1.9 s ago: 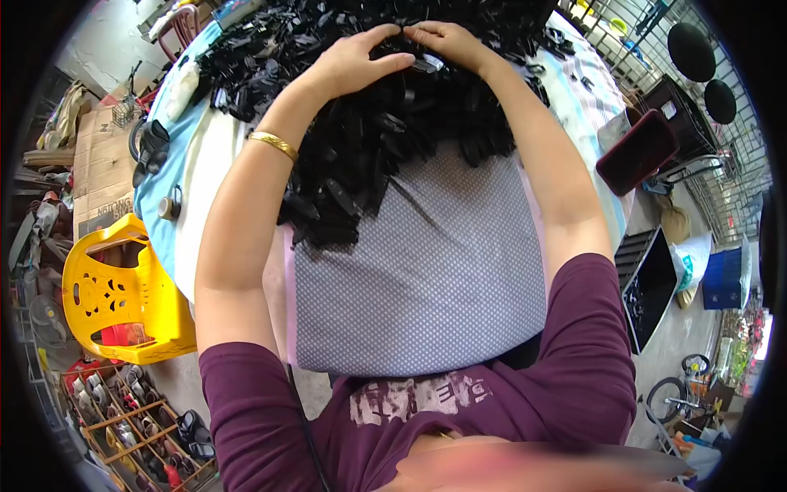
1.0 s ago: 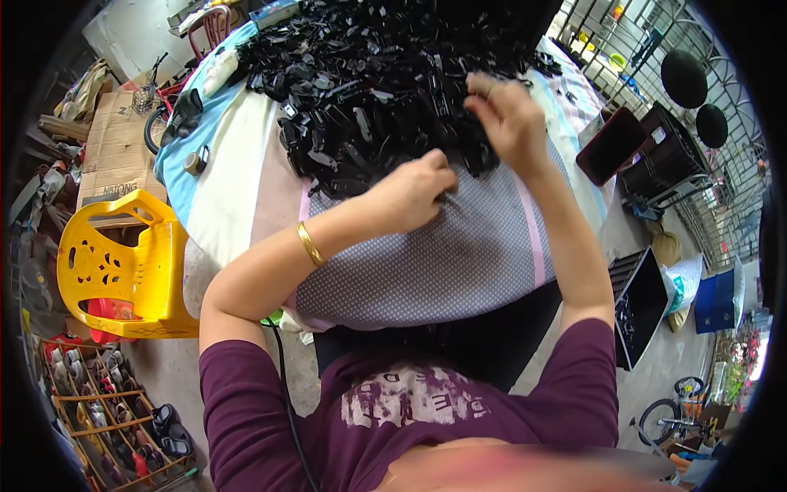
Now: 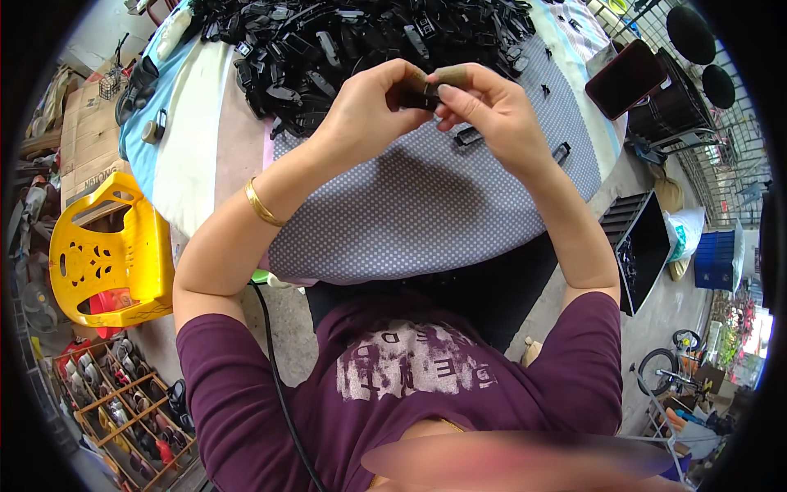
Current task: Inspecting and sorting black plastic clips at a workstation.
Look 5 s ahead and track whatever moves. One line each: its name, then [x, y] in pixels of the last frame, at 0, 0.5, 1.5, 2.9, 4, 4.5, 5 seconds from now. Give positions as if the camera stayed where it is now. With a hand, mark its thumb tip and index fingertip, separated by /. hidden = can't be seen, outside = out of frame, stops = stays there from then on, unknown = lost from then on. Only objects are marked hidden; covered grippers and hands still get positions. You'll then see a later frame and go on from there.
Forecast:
black plastic hair clip: [421, 95] [435, 89] [437, 111] [419, 206] stops
black plastic hair clip: hidden hidden hidden [442, 76] [403, 65] [407, 66] [416, 73]
left hand: [423, 114]/[421, 90] [428, 104]/[431, 76] [430, 108]/[443, 88] [421, 89]/[436, 60] [385, 56]/[398, 44] [396, 52]/[410, 42] [404, 63]/[416, 53]
right hand: [443, 92]/[427, 78] [454, 82]/[438, 77] [426, 136]/[424, 121] [447, 71]/[461, 59] [417, 67]/[407, 45] [404, 77]/[412, 41] [418, 116]/[425, 100]

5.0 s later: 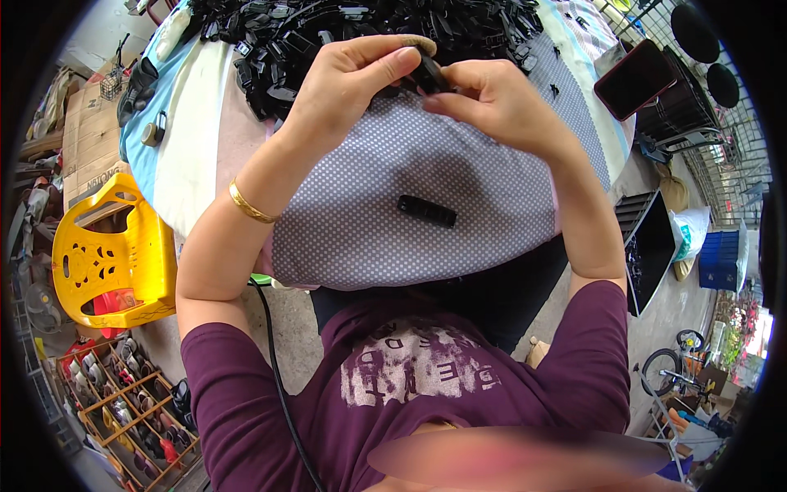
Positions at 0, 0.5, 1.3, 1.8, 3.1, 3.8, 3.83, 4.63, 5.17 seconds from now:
black plastic hair clip: [427, 74] [478, 177] stops
black plastic hair clip: hidden hidden [429, 47] [427, 74] [452, 182] stops
black plastic hair clip: hidden hidden hidden hidden [431, 51] [425, 58] [424, 58] [434, 65] [405, 59]
left hand: [413, 62]/[426, 52] [405, 45]/[414, 26] [415, 53]/[416, 20] [416, 63]/[432, 35] [412, 47]/[424, 29] [417, 56]/[422, 29] [414, 54]/[420, 28] [428, 62]/[443, 42] [427, 53]/[432, 45]
right hand: [428, 117]/[434, 100] [472, 76]/[464, 55] [431, 73]/[433, 48] [415, 99]/[414, 79] [457, 53]/[437, 36] [443, 62]/[439, 45] [439, 63]/[437, 46] [419, 89]/[420, 74] [391, 94]/[390, 1]

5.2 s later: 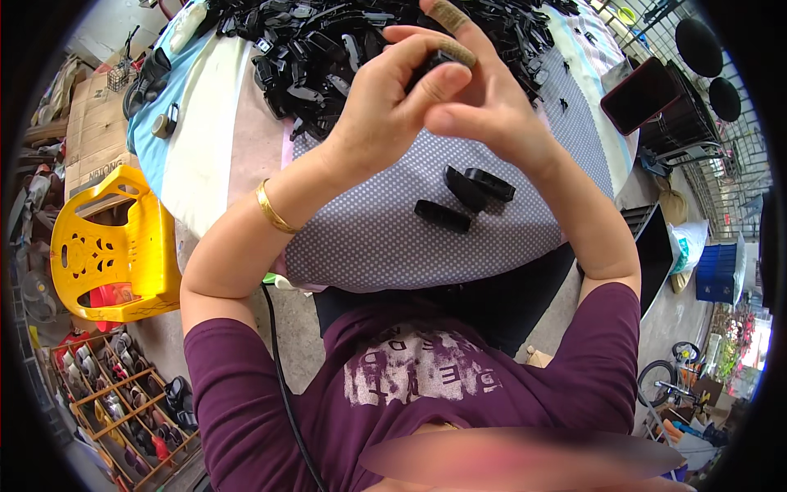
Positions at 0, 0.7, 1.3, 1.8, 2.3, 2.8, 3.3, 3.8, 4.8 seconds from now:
black plastic hair clip: [430, 69] [441, 145] [446, 200] stops
black plastic hair clip: hidden hidden [412, 59] [408, 42] [427, 57] [427, 73] [411, 85] [455, 180] [455, 180]
black plastic hair clip: hidden hidden hidden hidden hidden hidden hidden [510, 30] [450, 49]
left hand: [454, 65]/[457, 57] [495, 203]/[493, 170] [414, 57]/[413, 47] [412, 51]/[407, 33] [420, 66]/[413, 39] [419, 61]/[431, 46] [437, 88]/[441, 38] [490, 99]/[489, 77] [434, 58]/[433, 29]
right hand: [422, 102]/[420, 11] [442, 56]/[437, 42] [411, 75]/[419, 42] [449, 61]/[445, 51] [435, 79]/[435, 45] [416, 100]/[416, 84] [512, 55]/[503, 29] [485, 35]/[489, 26] [460, 49]/[448, 39]

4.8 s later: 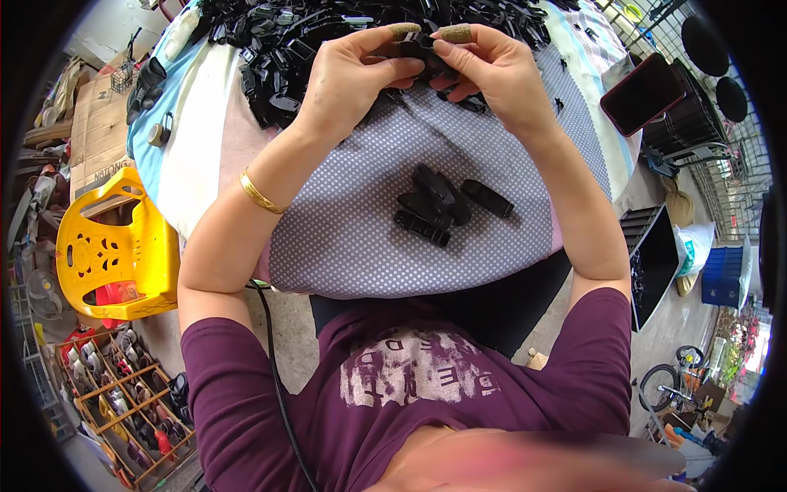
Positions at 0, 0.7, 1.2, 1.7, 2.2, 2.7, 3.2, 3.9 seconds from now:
black plastic hair clip: [424, 52] [425, 58] [436, 141] stops
black plastic hair clip: hidden hidden hidden [405, 65] [409, 53] [422, 44] [420, 58] hidden
left hand: [413, 61]/[414, 30] [407, 47]/[419, 28] [407, 89]/[411, 67] [407, 83]/[407, 55] [382, 42]/[385, 17] [395, 51]/[396, 19] [400, 45]/[404, 15] [462, 183]/[482, 143]
right hand: [440, 50]/[429, 41] [418, 86]/[417, 66] [469, 95]/[471, 79] [485, 42]/[474, 18] [432, 72]/[422, 36] [434, 67]/[431, 31] [418, 69]/[432, 40] [493, 46]/[484, 27]

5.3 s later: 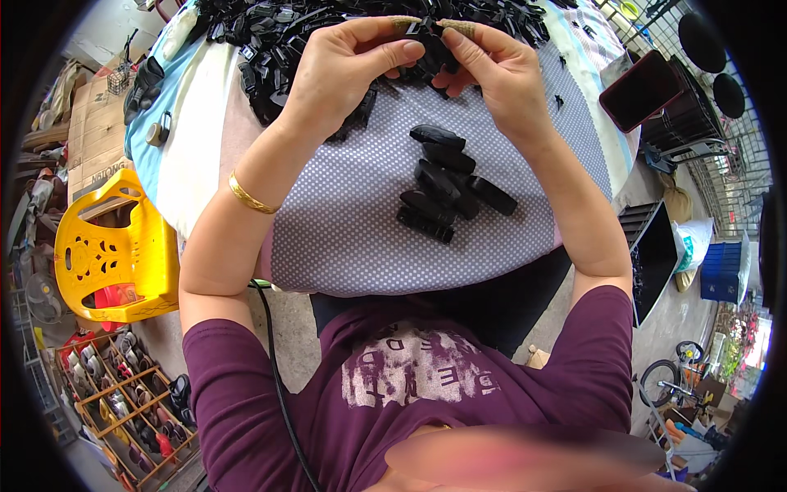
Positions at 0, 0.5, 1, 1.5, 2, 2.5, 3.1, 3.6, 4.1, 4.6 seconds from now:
black plastic hair clip: [432, 48] [417, 43] [423, 52] [416, 154] stops
black plastic hair clip: hidden hidden hidden [448, 76] [415, 44] [425, 44] [423, 52] [446, 119] [468, 175] [468, 175]
black plastic hair clip: hidden hidden hidden hidden hidden hidden hidden hidden [439, 86] [403, 34]
left hand: [415, 50]/[415, 24] [414, 45]/[419, 25] [403, 37]/[416, 23] [433, 95]/[449, 77] [416, 61]/[405, 29] [409, 49]/[410, 25] [408, 41]/[419, 23] [463, 145]/[477, 106] [431, 69]/[437, 59] [396, 47]/[389, 14]
right hand: [449, 39]/[429, 27] [435, 46]/[437, 33] [416, 81]/[412, 68] [466, 68]/[468, 50] [443, 51]/[424, 38] [445, 45]/[425, 30] [418, 73]/[417, 65] [496, 86]/[506, 73] [443, 69]/[433, 59] [447, 50]/[436, 25]

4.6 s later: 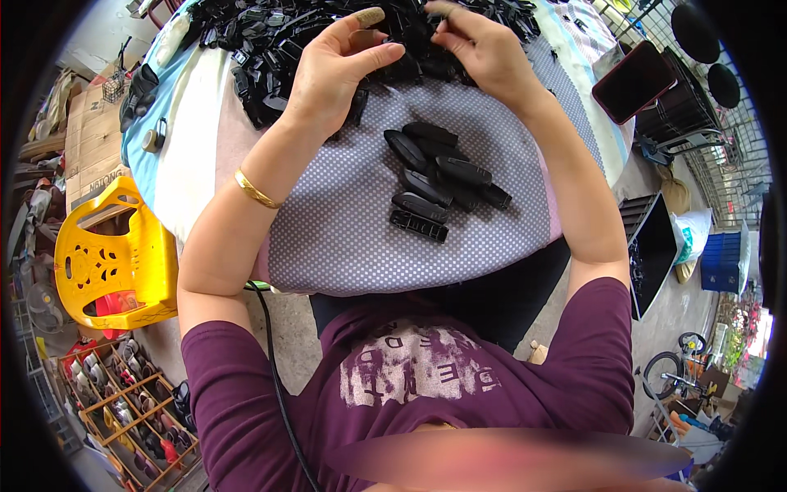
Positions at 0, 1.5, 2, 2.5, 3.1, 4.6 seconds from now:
black plastic hair clip: [393, 33] [409, 61] [465, 223] stops
black plastic hair clip: hidden hidden hidden [403, 51] [410, 57] [420, 76]
left hand: [387, 47]/[380, 14] [411, 51]/[424, 30] [447, 116]/[454, 93] [400, 45]/[406, 43] [385, 39]/[393, 43] [417, 61]/[424, 41]
right hand: [438, 47]/[426, 23] [422, 74]/[431, 52] [505, 81]/[506, 71] [451, 32]/[451, 22] [452, 22]/[451, 11] [433, 73]/[420, 63]

